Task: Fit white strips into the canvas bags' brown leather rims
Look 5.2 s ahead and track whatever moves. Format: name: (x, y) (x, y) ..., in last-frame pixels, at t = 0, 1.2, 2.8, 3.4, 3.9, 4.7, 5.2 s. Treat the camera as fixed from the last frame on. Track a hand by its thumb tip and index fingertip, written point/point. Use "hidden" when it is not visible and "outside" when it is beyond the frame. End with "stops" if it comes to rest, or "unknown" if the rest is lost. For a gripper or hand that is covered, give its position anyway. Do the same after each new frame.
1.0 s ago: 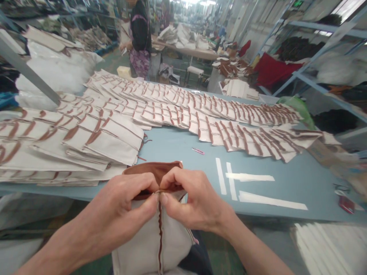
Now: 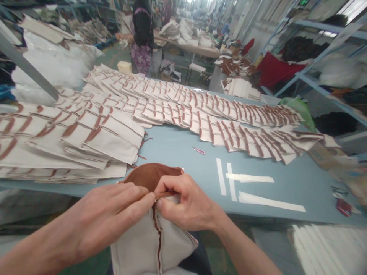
canvas bag with brown leather rim: (154, 226) (149, 210) (153, 180) (158, 190) (157, 197) (156, 210) (157, 217)
left hand: (125, 202)/(155, 206) (140, 188)/(132, 209) (131, 159)/(118, 173) (157, 167)/(157, 177) (160, 169)/(148, 186) (159, 186)/(142, 196) (155, 191)/(147, 203)
right hand: (161, 206)/(162, 209) (158, 195)/(158, 205) (170, 172)/(180, 177) (165, 173)/(176, 176) (157, 182)/(170, 177) (163, 187)/(170, 191) (167, 191)/(172, 195)

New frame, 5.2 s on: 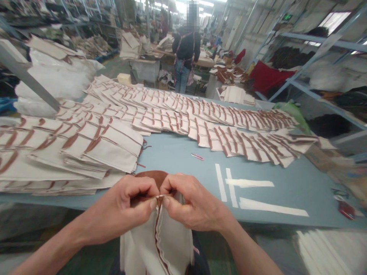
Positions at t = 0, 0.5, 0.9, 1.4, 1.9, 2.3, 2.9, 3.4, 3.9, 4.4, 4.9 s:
canvas bag with brown leather rim: (156, 228) (158, 235) (158, 233) (150, 232) (151, 236) (158, 240) (168, 237) (158, 237) (171, 217) (168, 201) (159, 199)
left hand: (154, 201)/(146, 214) (140, 205)/(139, 218) (146, 192)/(143, 211) (135, 207)/(149, 205) (142, 207)/(133, 224) (153, 217)/(145, 223) (149, 227)/(132, 256) (128, 217)/(143, 204) (164, 190)/(165, 204) (165, 189)/(160, 204) (155, 193)/(151, 206)
right hand: (166, 201)/(170, 204) (162, 208)/(163, 210) (159, 204)/(166, 203) (149, 203)/(155, 206) (162, 216)/(163, 223) (166, 221)/(169, 224) (180, 208)/(179, 212) (183, 220)/(185, 231) (182, 189)/(184, 196) (170, 200)/(179, 194) (165, 194)/(168, 197)

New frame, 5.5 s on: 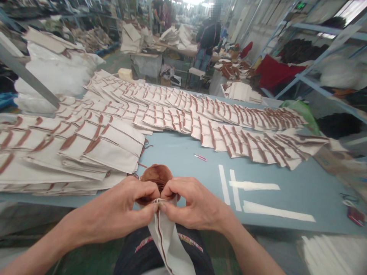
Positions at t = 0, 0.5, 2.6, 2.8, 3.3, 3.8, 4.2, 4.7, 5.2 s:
canvas bag with brown leather rim: (163, 218) (160, 218) (160, 223) (161, 222) (165, 220) (162, 220) (166, 219) (163, 231) (165, 229)
left hand: (154, 203)/(146, 215) (155, 200)/(144, 213) (150, 212)/(162, 213) (148, 212)/(165, 206) (149, 213)/(170, 203) (156, 203)/(156, 215) (167, 194)/(153, 216) (167, 202)/(151, 226) (163, 208)/(156, 226)
right hand: (164, 205)/(168, 210) (158, 202)/(165, 207) (163, 212)/(167, 214) (160, 210)/(167, 210) (165, 201)/(175, 209) (166, 199)/(166, 211) (172, 196)/(171, 206) (164, 220)/(163, 211) (167, 211)/(171, 211)

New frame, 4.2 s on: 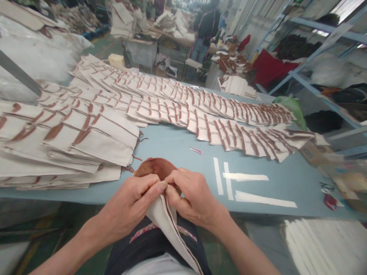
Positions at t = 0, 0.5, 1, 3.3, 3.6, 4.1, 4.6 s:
canvas bag with brown leather rim: (162, 208) (160, 219) (161, 218) hidden (175, 189) (171, 190) (172, 191)
white strip: (218, 176) (218, 176) (218, 176) (206, 166) (183, 167) (179, 171) (177, 168)
left hand: (164, 183)/(149, 206) (164, 191)/(148, 215) (159, 198)/(152, 215) unknown
right hand: (169, 185)/(167, 196) (161, 209)/(160, 200) (163, 200)/(167, 200) (203, 161)/(204, 163) (191, 173)/(190, 176) (182, 173)/(181, 166) (177, 176)/(175, 172)

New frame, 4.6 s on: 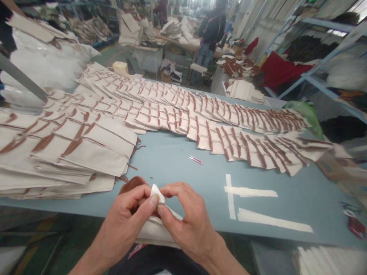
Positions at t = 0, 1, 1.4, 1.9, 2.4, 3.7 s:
canvas bag with brown leather rim: (151, 225) (137, 229) (139, 217) (137, 212) (133, 211) (139, 200)
white strip: (159, 197) (154, 233) (156, 213) (146, 205) (140, 199) (147, 198)
left hand: (159, 194)/(157, 210) (127, 184)/(132, 220) (122, 179)/(135, 212) (118, 176)/(137, 205) (114, 175)/(135, 204) (139, 196)/(145, 202)
right hand: (161, 204)/(157, 200) (150, 222)/(155, 237) (145, 207)/(150, 219) (148, 200)/(148, 212) (142, 194)/(143, 205) (143, 192)/(148, 200)

